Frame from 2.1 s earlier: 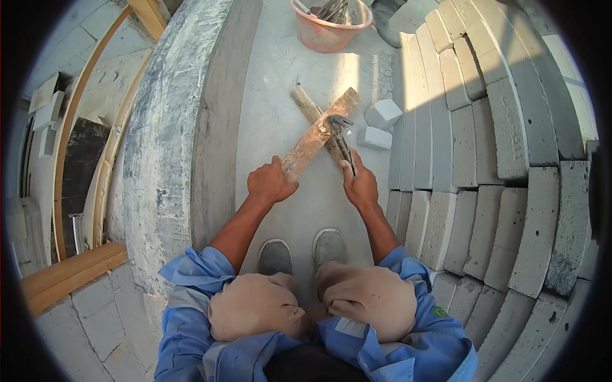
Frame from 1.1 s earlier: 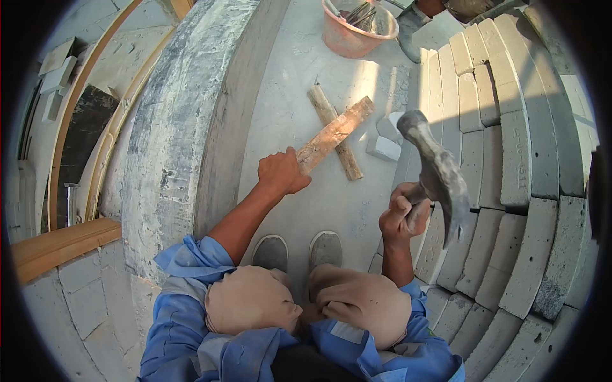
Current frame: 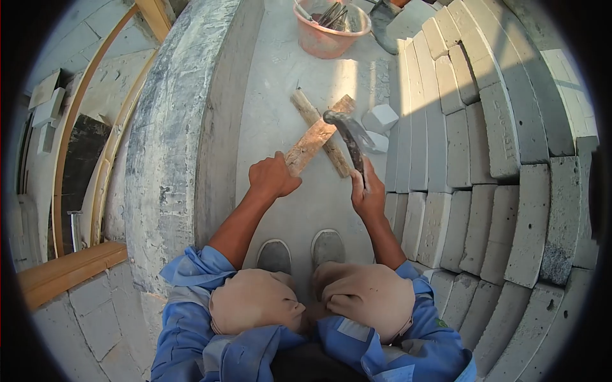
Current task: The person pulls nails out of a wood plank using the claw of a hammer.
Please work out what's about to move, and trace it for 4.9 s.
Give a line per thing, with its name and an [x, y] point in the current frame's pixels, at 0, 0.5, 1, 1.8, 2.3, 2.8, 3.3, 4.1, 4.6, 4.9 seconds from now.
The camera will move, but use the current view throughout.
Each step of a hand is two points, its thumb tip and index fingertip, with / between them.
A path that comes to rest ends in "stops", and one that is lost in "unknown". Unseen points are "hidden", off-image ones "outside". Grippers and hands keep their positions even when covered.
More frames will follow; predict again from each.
claw hammer: [355, 151] [368, 159] [392, 164] [380, 143] [367, 160] [378, 148] [353, 158] [386, 152] [435, 141] [425, 135]
long wood plank with several nails: [317, 137] [318, 135] [318, 135] [322, 138] [320, 140] [320, 138] [319, 137] [324, 106] [350, 138] [345, 163]
left hand: [291, 182]/[277, 167] [296, 184]/[278, 167] [291, 183]/[278, 167] [300, 187]/[284, 169] [300, 187]/[283, 171] [301, 186]/[283, 169] [303, 185]/[283, 168] [338, 172]/[332, 156] [317, 176]/[311, 130] [315, 182]/[317, 135]
right hand: [353, 171]/[364, 151] [356, 179]/[369, 160] [372, 181]/[381, 164] [377, 171]/[367, 174] [364, 180]/[357, 176] [372, 171]/[361, 182] [350, 176]/[344, 190] [338, 183]/[357, 158] [417, 153]/[423, 161] [405, 159]/[414, 162]

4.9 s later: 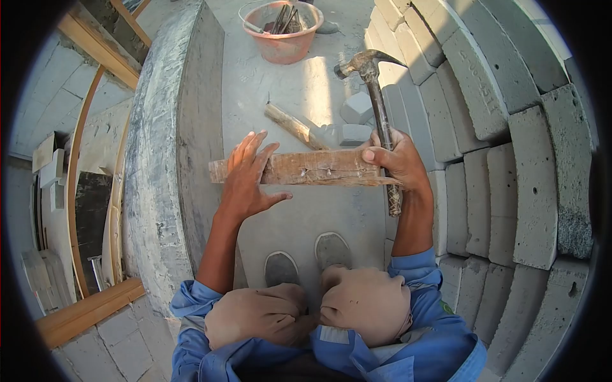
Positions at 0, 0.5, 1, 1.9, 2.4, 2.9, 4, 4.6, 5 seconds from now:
claw hammer: [381, 115] [389, 112] [422, 140] [338, 140] [411, 85] [347, 104] [338, 124] [345, 110] [311, 159]
long wood plank with several nails: [304, 168] [292, 150] [269, 155] [276, 176] [282, 178] [281, 181] stops
left hand: [286, 193]/[274, 147] [286, 192]/[269, 168] [279, 180]/[254, 167] [291, 191]/[264, 173] [291, 191]/[270, 175] [290, 193]/[270, 178] [289, 196]/[267, 179] [289, 196]/[266, 178] [288, 200]/[267, 184]
right hand: [361, 148]/[379, 148] [371, 137]/[367, 146] [402, 174]/[378, 154] [341, 155]/[336, 170] [407, 107]/[383, 101] [356, 117]/[343, 124] [344, 137]/[340, 146] [345, 131]/[344, 138] [321, 173]/[329, 167]

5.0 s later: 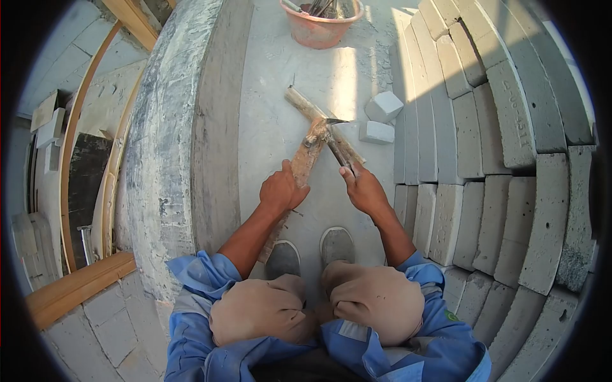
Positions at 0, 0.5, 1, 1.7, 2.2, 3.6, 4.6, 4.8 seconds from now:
claw hammer: [337, 151] [384, 116] [400, 120] [358, 129] [368, 124] [438, 93] [363, 134] [438, 99]
long wood plank with several nails: [299, 172] [299, 173] [307, 152] [305, 154] [306, 156] [302, 159] stops
left hand: [305, 189]/[284, 169] [306, 186]/[285, 165] [308, 167]/[291, 145] [310, 168]/[291, 150] [312, 172]/[292, 153] [307, 173]/[289, 158] [307, 181]/[289, 165] [305, 175]/[288, 160]
right hand: [346, 168]/[353, 162] [382, 142]/[388, 128] [398, 138]/[396, 133] [371, 145]/[373, 136] [386, 141]/[383, 133] [437, 119]/[438, 108] [367, 159]/[371, 148] [424, 127]/[434, 109]

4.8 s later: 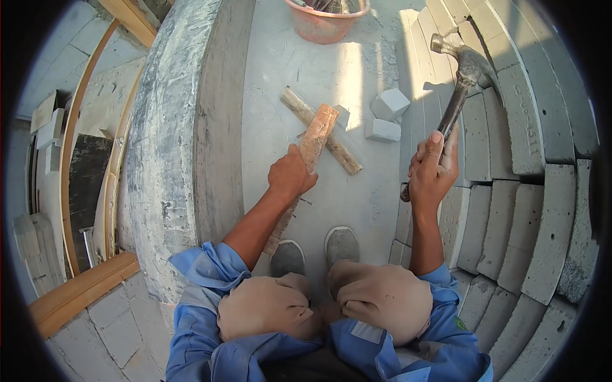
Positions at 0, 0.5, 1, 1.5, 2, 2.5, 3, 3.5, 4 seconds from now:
claw hammer: [453, 107] [410, 114] [392, 147] [386, 159] stops
long wood plank with several nails: [305, 160] [304, 159] [290, 173] [283, 174] [293, 168] [291, 158] [301, 159] stops
short weathered wood plank: [322, 131] [322, 131] [322, 131] [327, 137] [328, 130] [347, 135] [353, 135] [363, 128] [413, 104]
left hand: [311, 175]/[293, 160] [310, 175]/[291, 158] [300, 168]/[288, 160] [275, 145]/[294, 153] [288, 145]/[290, 150] [292, 143]/[279, 145] [283, 155]/[277, 149] [292, 162]/[295, 147] [316, 171]/[292, 170]
right hand: [436, 132]/[445, 113] [396, 144]/[408, 124] [386, 161]/[389, 155] [351, 170]/[363, 151] [347, 170]/[356, 151] [354, 181]/[369, 167] [356, 168]/[361, 162] [374, 153]/[369, 150] [398, 144]/[395, 130]

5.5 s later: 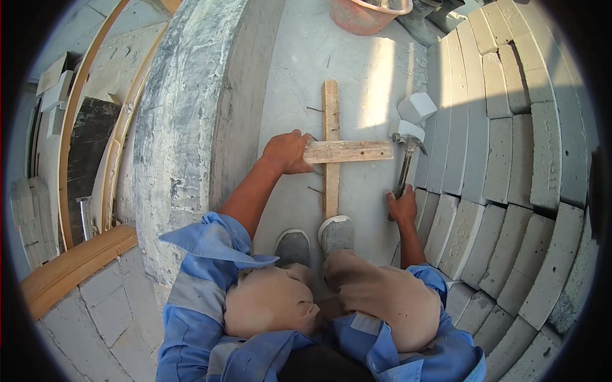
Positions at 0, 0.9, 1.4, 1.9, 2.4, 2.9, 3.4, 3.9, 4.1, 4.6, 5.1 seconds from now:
claw hammer: [405, 168] [428, 137] [376, 108] [346, 97] [352, 94] [376, 110] [360, 95] [377, 111] [371, 103] [388, 117] [369, 103]
short weathered wood plank: [337, 152] [332, 144] [335, 140] [331, 143] [332, 143] [348, 151] [339, 149] [346, 154] [342, 150] [352, 156] [345, 152]
left hand: [306, 168]/[305, 139] [309, 165]/[300, 140] [310, 163]/[300, 141] [306, 165]/[303, 143] [309, 162]/[301, 150] [319, 166]/[310, 149] [314, 169]/[304, 152] [323, 173]/[310, 156] [319, 171]/[305, 156] [330, 173]/[316, 155] [324, 172]/[308, 158]
right hand: [393, 190]/[405, 186] [437, 125]/[442, 131] [412, 31]/[394, 68] [339, 19]/[334, 50] [359, 18]/[356, 45] [414, 31]/[394, 55] [375, 26]/[365, 48] [432, 51]/[406, 68] [410, 36]/[391, 55] [439, 57]/[418, 73] [391, 33]/[382, 57]

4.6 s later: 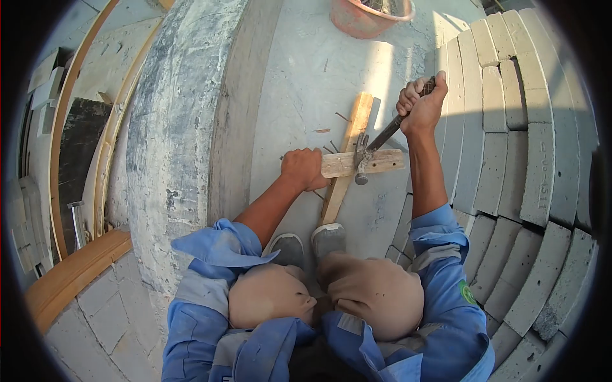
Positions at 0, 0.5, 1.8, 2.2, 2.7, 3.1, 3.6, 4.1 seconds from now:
claw hammer: [388, 133] [370, 117] [375, 125] [384, 128] [380, 142] [363, 138] [340, 124] [346, 123]
left hand: [326, 181]/[312, 162] [320, 180]/[303, 165] [325, 174]/[313, 159] [327, 180]/[315, 160] [335, 129]/[321, 111] [358, 82]/[347, 72] [336, 80]/[326, 79] [340, 81]/[324, 79]
right hand: [444, 74]/[420, 89] [396, 45]/[385, 69] [401, 47]/[396, 76] [436, 54]/[407, 77] [424, 56]/[401, 85] [388, 32]/[357, 83] [339, 92]/[342, 130] [387, 31]/[373, 59]

